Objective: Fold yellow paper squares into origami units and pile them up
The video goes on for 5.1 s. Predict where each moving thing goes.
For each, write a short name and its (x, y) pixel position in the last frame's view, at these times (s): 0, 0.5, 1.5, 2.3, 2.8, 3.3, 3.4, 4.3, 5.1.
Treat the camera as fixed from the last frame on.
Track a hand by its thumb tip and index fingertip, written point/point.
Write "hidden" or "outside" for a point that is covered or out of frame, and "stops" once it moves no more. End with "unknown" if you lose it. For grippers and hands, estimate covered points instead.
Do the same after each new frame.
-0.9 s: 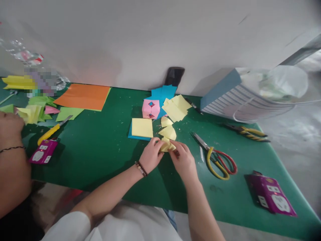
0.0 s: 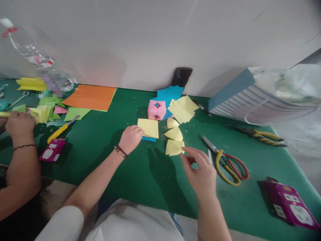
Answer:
yellow paper square: (148, 128) (148, 127) (146, 165) (145, 164) (146, 164) stops
left hand: (143, 133)/(144, 136) (140, 131)/(143, 131) (137, 170)/(144, 166) (136, 169)/(145, 167) (137, 171)/(146, 168) (138, 170)/(146, 166) (139, 169)/(146, 165) (143, 169)/(145, 164) (139, 167)/(146, 164)
right hand: (183, 154)/(181, 149) (172, 155)/(170, 149) (153, 165)/(150, 160) (151, 162)/(149, 158) (151, 161)/(149, 158) (151, 162)/(149, 158) (151, 162)/(149, 158) (150, 189)/(146, 182) (168, 172)/(169, 172)

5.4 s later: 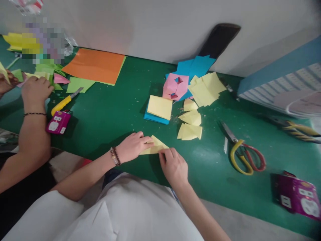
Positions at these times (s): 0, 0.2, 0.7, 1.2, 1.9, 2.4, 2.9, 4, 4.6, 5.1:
yellow paper square: (155, 146) (156, 145) (155, 145) (156, 142) (154, 157) (153, 146) (151, 144) (153, 144) stops
left hand: (144, 145)/(153, 145) (146, 146)/(153, 145) (145, 146)/(153, 146) (145, 147)/(156, 145) (146, 151)/(148, 154) (149, 156)/(148, 156) (142, 146)/(150, 141) (144, 148)/(153, 146) (146, 148)/(152, 146) (148, 149)/(153, 146)
right hand: (161, 151)/(161, 155) (150, 153)/(151, 158) (150, 153)/(149, 154) (163, 155)/(165, 155) (164, 163)/(154, 160) (162, 153)/(157, 147) (158, 145)/(157, 145) (158, 145)/(156, 142) (158, 144)/(156, 142) (155, 158)/(152, 156)

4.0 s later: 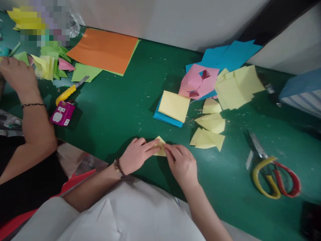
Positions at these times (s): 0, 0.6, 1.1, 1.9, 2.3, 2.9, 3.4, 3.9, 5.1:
yellow paper square: (160, 147) (160, 147) (162, 147) (162, 148) (161, 148) (161, 147) (157, 147) (157, 147) (165, 160)
left hand: (150, 150)/(160, 149) (152, 151)/(159, 149) (155, 151)/(160, 149) (156, 153)/(160, 149) (148, 152)/(161, 149) (146, 149)/(161, 149) (148, 152)/(158, 148) (139, 155)/(154, 140) (153, 155)/(156, 164)
right hand: (167, 149)/(164, 145) (166, 148)/(164, 145) (162, 164)/(158, 161) (184, 168)/(183, 161) (166, 156)/(166, 158) (145, 154)/(146, 158) (163, 151)/(162, 151) (162, 151)/(161, 150) (171, 170)/(167, 163)

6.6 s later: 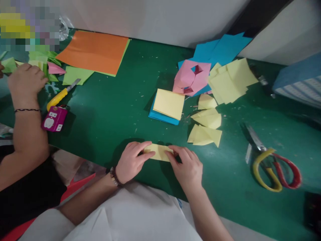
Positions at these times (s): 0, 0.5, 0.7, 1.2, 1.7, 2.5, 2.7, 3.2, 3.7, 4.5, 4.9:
left hand: (146, 154)/(155, 153) (149, 155)/(156, 157) (149, 155)/(156, 156) (148, 154)/(156, 156) (151, 155)/(155, 154) (151, 155)/(155, 155) (152, 155)/(156, 154) (152, 156)/(155, 155) (149, 155)/(155, 153) (140, 153)/(154, 143) (145, 153)/(155, 146)
right hand: (168, 149)/(169, 148) (169, 149)/(168, 149) (170, 148)/(168, 149) (169, 148)/(168, 149) (168, 152)/(168, 151) (159, 157)/(160, 161) (169, 158)/(169, 162) (171, 158)/(172, 153) (170, 157)/(170, 152) (150, 154)/(155, 145) (155, 158)/(167, 145)

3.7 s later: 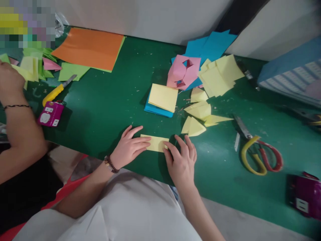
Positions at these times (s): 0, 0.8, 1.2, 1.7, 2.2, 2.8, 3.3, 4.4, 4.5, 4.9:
yellow paper square: (154, 143) (151, 143) (153, 144) (156, 145) (159, 151) (152, 150) (154, 144) stops
left hand: (146, 147)/(151, 145) (137, 145)/(150, 134) (141, 145)/(151, 138) (142, 146)/(154, 144) (153, 149)/(157, 148) (142, 155)/(145, 152) (145, 144)/(150, 143) unknown
right hand: (166, 148)/(166, 143) (146, 146)/(151, 136) (151, 149)/(162, 135) (167, 149)/(171, 141) (164, 159)/(163, 158) (165, 160)/(161, 157) (164, 142)/(163, 140) (163, 141)/(160, 139) stops

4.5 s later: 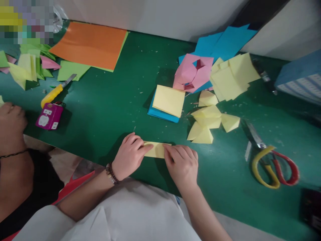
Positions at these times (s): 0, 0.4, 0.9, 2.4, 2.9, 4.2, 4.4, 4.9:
yellow paper square: (157, 150) (157, 150) (157, 150) (157, 150) (158, 149) (162, 148) (163, 150) (162, 143)
left hand: (144, 148)/(153, 146) (145, 149)/(154, 147) (149, 151)/(153, 147) (138, 151)/(153, 148) (138, 149)/(153, 148) (144, 150)/(151, 152) (148, 155)/(154, 153) (149, 157)/(160, 154)
right hand: (168, 148)/(164, 146) (168, 148)/(164, 146) (172, 153)/(170, 146) (162, 157)/(163, 160) (143, 155)/(144, 160) (169, 164)/(163, 162) (170, 165)/(162, 163) (168, 153)/(166, 153)

